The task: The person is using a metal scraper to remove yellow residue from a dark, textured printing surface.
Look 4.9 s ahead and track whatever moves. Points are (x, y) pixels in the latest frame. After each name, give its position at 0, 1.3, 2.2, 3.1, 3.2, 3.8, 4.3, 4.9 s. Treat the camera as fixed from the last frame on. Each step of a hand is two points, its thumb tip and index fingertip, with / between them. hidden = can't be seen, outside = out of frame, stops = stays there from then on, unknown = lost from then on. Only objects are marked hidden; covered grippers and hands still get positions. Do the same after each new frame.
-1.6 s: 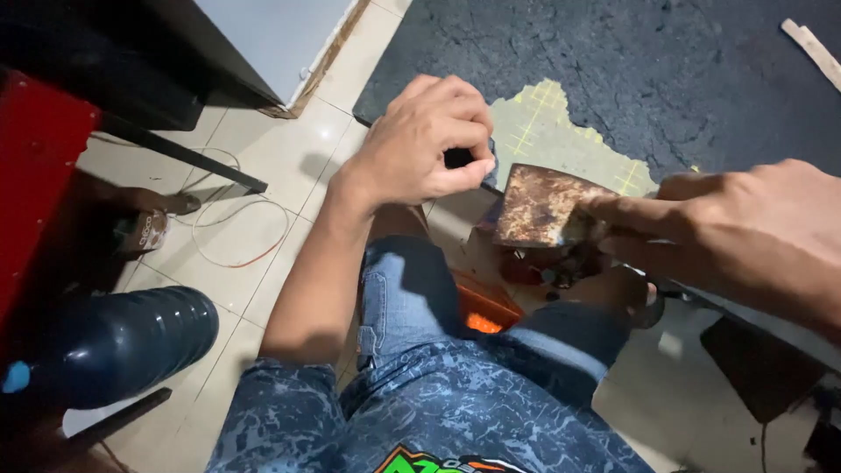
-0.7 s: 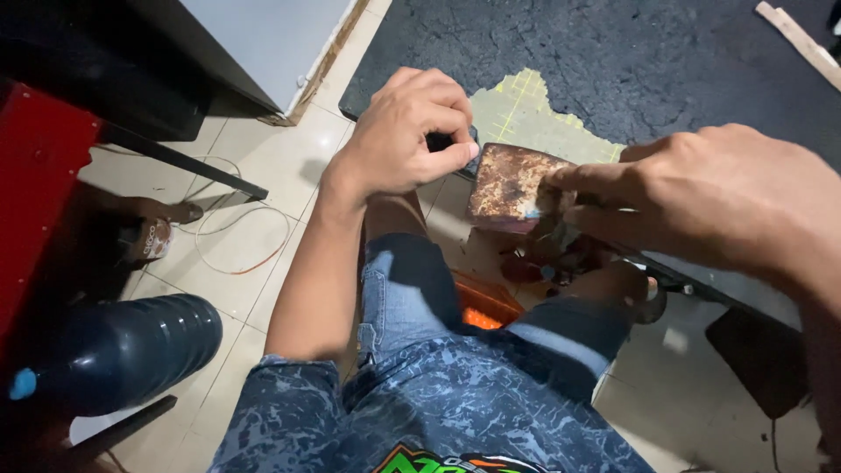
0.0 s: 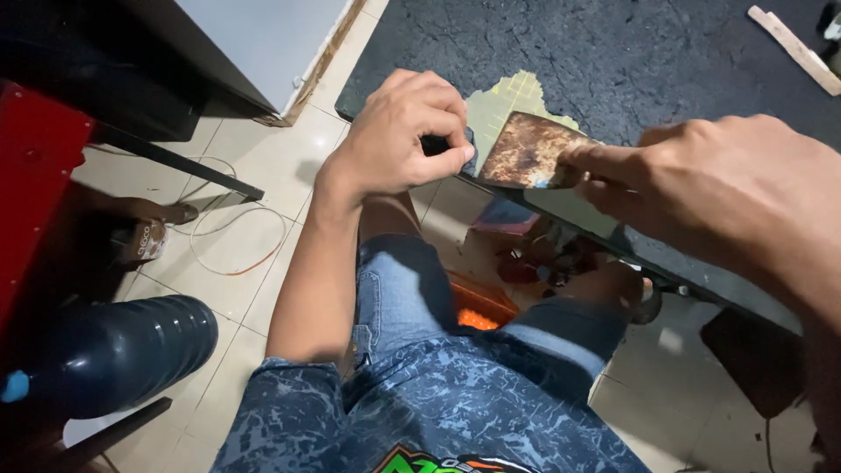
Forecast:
rusty metal scraper: (552, 155) (545, 154) (547, 152) (552, 152) (548, 153) (542, 157) (535, 165) (529, 174)
right hand: (590, 191)/(569, 157) (586, 194)/(579, 157) (589, 185)/(589, 159) (593, 191)/(582, 152) (591, 196)/(585, 164) (589, 197)/(589, 173) (602, 204)/(603, 197) (583, 206)/(606, 198)

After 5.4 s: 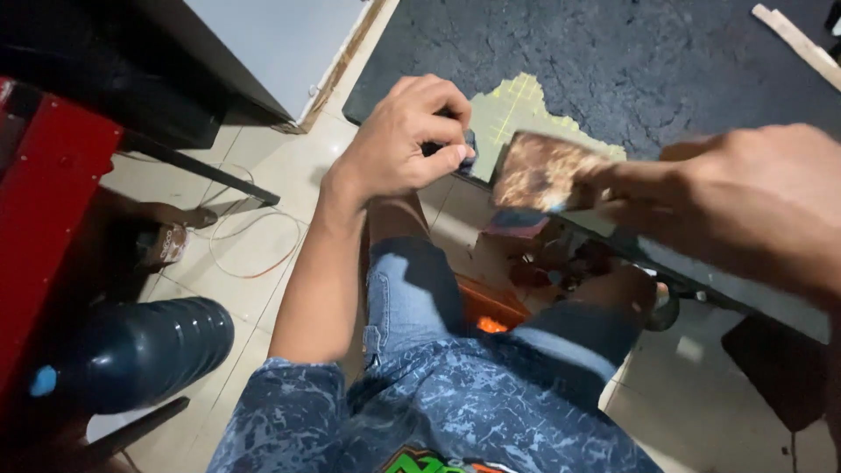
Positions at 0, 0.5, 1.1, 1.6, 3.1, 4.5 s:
rusty metal scraper: (562, 176) (524, 173) (545, 178) (525, 169) (572, 139) (527, 183)
left hand: (470, 150)/(454, 160) (473, 153)/(461, 162) (469, 153)/(455, 162) (471, 151)/(454, 162) (464, 142)/(471, 144) (447, 185)/(467, 162)
right hand: (609, 217)/(592, 175) (641, 189)/(633, 202) (588, 213)/(612, 203) (577, 212)/(604, 198) (625, 185)/(606, 138) (590, 238)/(548, 171)

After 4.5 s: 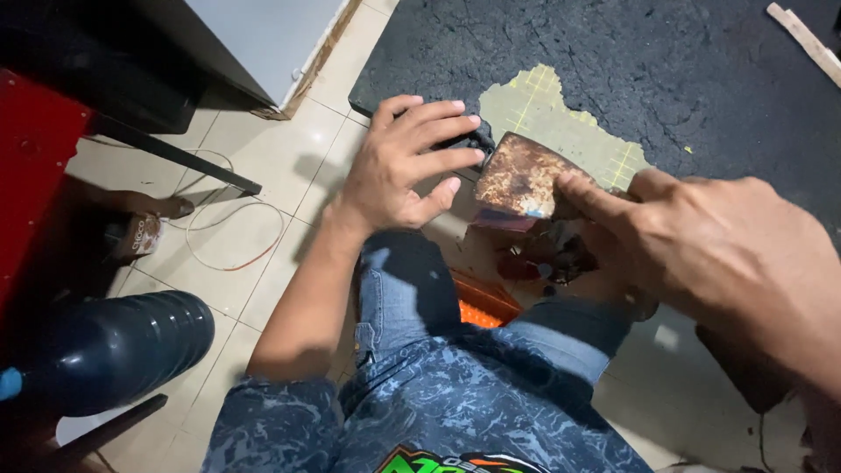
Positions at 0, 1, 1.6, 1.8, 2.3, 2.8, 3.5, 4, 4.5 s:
rusty metal scraper: (541, 181) (539, 194) (529, 192) (548, 201) (549, 191) (539, 192) (536, 182) (557, 182) (539, 183)
left hand: (458, 183)/(479, 158) (461, 186)/(476, 164) (462, 184)/(476, 162) (458, 181)/(476, 158) (454, 189)/(476, 161) (465, 178)/(474, 162) (454, 175)/(474, 163) stops
right hand: (606, 239)/(562, 170) (582, 247)/(573, 190) (572, 257)/(567, 190) (585, 266)/(590, 203) (582, 255)/(574, 173) (635, 246)/(629, 229) (612, 219)/(580, 189) (654, 231)/(566, 162) (594, 217)/(583, 190)

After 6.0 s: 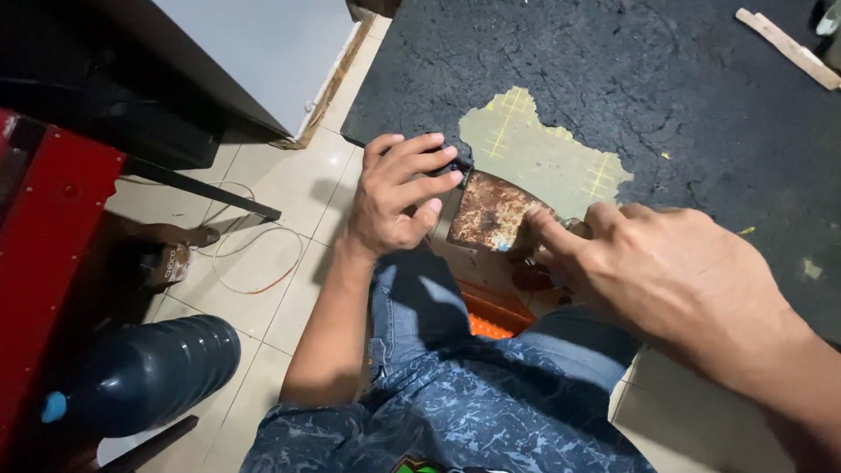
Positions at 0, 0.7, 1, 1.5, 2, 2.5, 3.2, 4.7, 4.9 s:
rusty metal scraper: (515, 218) (514, 213) (509, 211) (510, 202) (576, 179) (539, 248) (509, 225) (510, 211) (573, 196)
left hand: (440, 200)/(460, 180) (442, 201)/(459, 180) (441, 202)/(459, 181) (440, 201)/(459, 180) (440, 181)/(435, 156) (468, 182)/(465, 185) (465, 185)/(462, 181) (455, 179)/(453, 179) (454, 183)/(457, 181)
right hand: (609, 256)/(542, 208) (586, 270)/(610, 247) (556, 273)/(615, 256) (570, 252)/(579, 216) (610, 231)/(604, 211) (555, 304)/(567, 295) (524, 237)/(538, 265) (523, 234)/(513, 267) (590, 208)/(581, 234)

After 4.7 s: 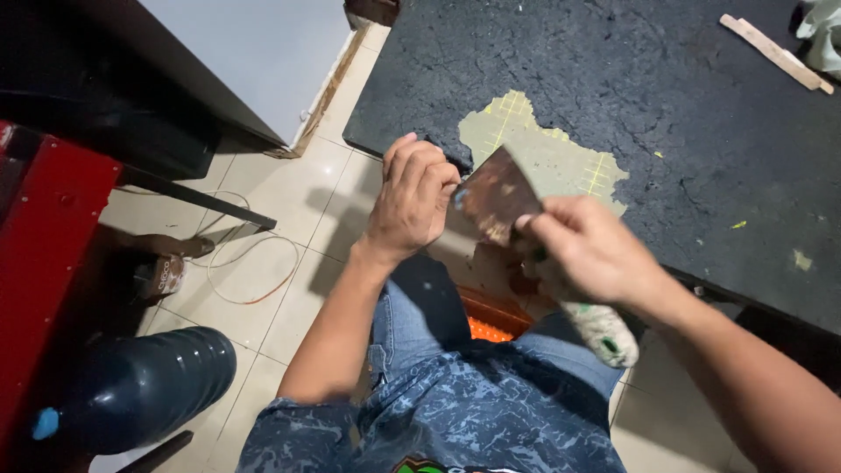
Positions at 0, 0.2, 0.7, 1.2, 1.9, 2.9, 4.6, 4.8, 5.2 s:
rusty metal scraper: (510, 210) (571, 194) (543, 228) (511, 228) (505, 221) (499, 217) (555, 158) (538, 86) (531, 70)
left hand: (455, 180)/(453, 181) (454, 185)/(457, 182) (463, 196)/(464, 188) (456, 179)/(455, 175) (452, 177)/(454, 175) (446, 179)/(453, 175) (506, 170)/(499, 168) (482, 113)/(476, 132) (463, 91)/(460, 123)
right hand: (523, 233)/(514, 265) (587, 206)/(579, 231) (614, 261)/(530, 227) (573, 245)/(503, 204) (583, 229)/(498, 190) (544, 234)/(512, 213) (613, 152)/(588, 145) (604, 63)/(637, 26) (605, 20)/(563, 68)

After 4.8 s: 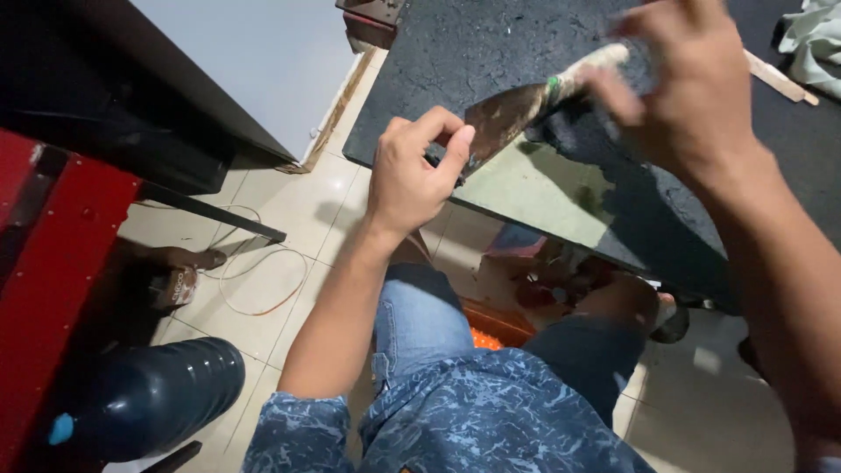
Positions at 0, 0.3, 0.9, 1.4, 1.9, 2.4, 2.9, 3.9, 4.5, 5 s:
rusty metal scraper: (523, 105) (515, 91) (520, 145) (519, 154) (524, 157) (514, 152) (511, 149) (505, 153) (502, 155) (499, 147)
left hand: (469, 130)/(464, 148) (449, 111)/(447, 140) (486, 144)/(483, 141) (490, 163)/(481, 158) (481, 161)/(486, 153) (485, 160)/(474, 162) (482, 161)/(468, 166) (479, 166)/(461, 167) (475, 171)/(454, 173) (468, 170)/(451, 168)
right hand: (587, 82)/(616, 48) (582, 44)/(549, 88) (524, 9)/(531, 35) (533, 20)/(533, 43) (515, 23)/(525, 70) (513, 25)/(525, 72) (525, 17)/(528, 40) (523, 29)/(530, 46) (513, 23)/(521, 38) (506, 16)/(505, 25)

